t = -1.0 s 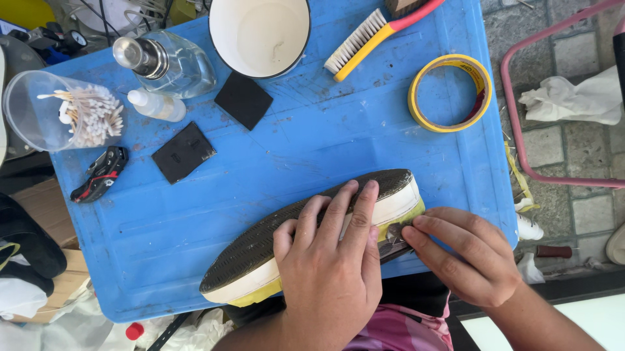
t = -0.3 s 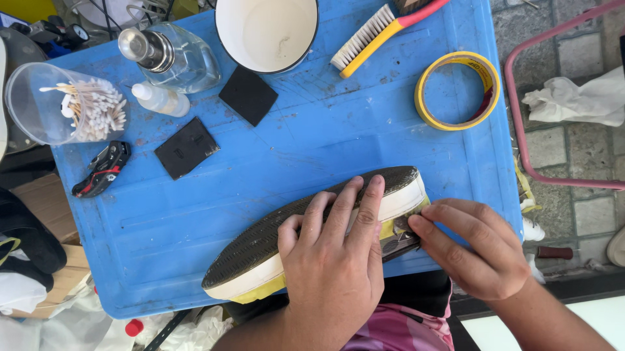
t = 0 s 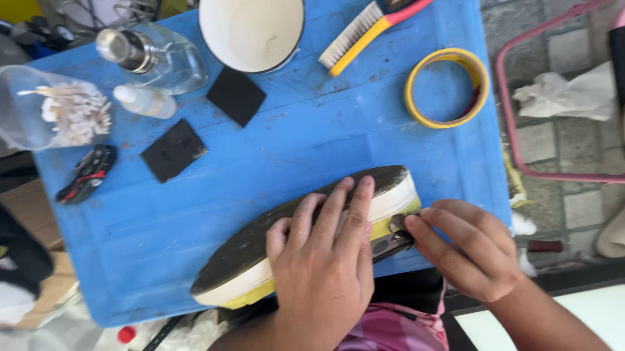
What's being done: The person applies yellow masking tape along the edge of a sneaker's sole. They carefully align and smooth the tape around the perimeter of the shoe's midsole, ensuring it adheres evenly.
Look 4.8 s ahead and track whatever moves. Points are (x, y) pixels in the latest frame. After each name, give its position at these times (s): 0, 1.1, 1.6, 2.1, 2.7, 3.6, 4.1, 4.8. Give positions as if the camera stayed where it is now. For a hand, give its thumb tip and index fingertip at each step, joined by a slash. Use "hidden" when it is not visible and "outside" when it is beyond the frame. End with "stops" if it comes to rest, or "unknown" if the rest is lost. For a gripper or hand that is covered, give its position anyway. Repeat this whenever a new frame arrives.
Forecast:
black sneaker with white sole and yellow tape: (301, 241) (304, 246) (326, 257) (400, 341) (378, 342) (377, 339) (385, 340) (396, 344)
small metal smoothing tool: (398, 223) (436, 206) (443, 238) (456, 295) outside (421, 347) (431, 343) (438, 332)
left hand: (365, 231)/(365, 178) (381, 235)/(365, 179) (394, 279)/(406, 199) (428, 341)/(384, 301) (428, 347)/(395, 300) outside/(399, 301) (427, 347)/(400, 305) (429, 350)/(399, 309)
right hand: (418, 225)/(414, 219) (447, 201)/(454, 200) (487, 236)/(493, 225) (470, 300)/(478, 289) outside/(439, 350) outside/(438, 343) outside/(449, 337) (453, 333)/(455, 324)

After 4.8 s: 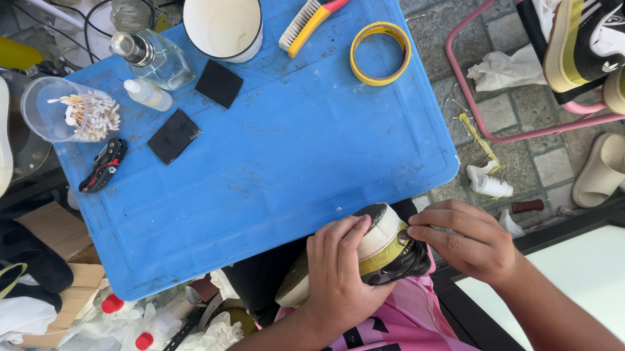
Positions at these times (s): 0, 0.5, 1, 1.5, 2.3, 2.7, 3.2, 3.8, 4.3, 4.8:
black sneaker with white sole and yellow tape: (371, 255) (371, 257) (338, 272) (338, 265) (339, 268) (340, 268) (341, 269) (341, 268) (336, 269) (318, 280)
small metal smoothing tool: (403, 237) (404, 233) (370, 248) (358, 255) (356, 259) (353, 260) (359, 262) (357, 260) (344, 262) (333, 275)
left hand: (403, 265)/(366, 217) (401, 273)/(363, 218) (346, 286)/(313, 222) (351, 283)/(321, 220) (354, 289)/(323, 224) (354, 286)/(325, 225) (355, 285)/(324, 225) (357, 289)/(325, 226) (353, 288)/(321, 225) (338, 300)/(314, 238)
right hand: (417, 239)/(413, 223) (414, 235)/(415, 224) (384, 243)/(386, 232) (369, 253)/(369, 243) (367, 262)/(366, 246) (370, 268)/(363, 250) (371, 263)/(372, 248) (367, 262)/(368, 246) (360, 272)/(354, 257) (345, 280)/(341, 267)

